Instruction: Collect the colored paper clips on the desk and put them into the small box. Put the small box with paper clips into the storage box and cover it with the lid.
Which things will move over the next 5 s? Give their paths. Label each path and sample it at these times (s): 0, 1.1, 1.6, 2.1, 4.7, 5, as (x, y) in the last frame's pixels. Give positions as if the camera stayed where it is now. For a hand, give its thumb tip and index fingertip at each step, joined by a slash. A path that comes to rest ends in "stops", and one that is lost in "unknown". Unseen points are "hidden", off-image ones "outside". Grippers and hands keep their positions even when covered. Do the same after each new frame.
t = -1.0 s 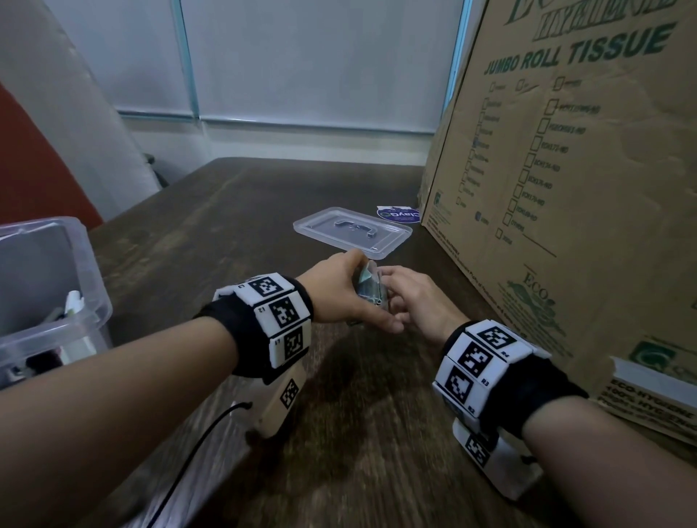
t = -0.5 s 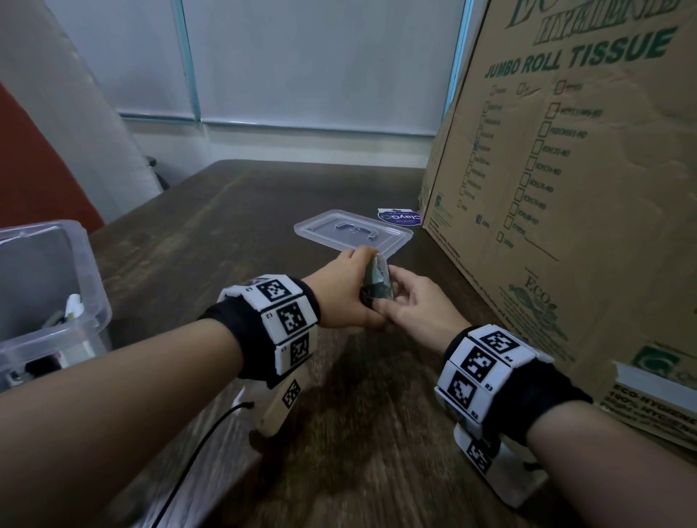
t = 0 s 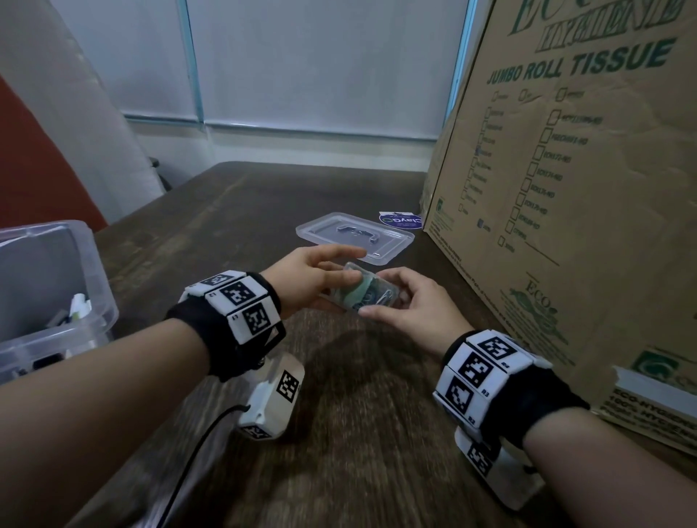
right hand: (360, 309)/(370, 278) (374, 294)/(373, 273) unknown

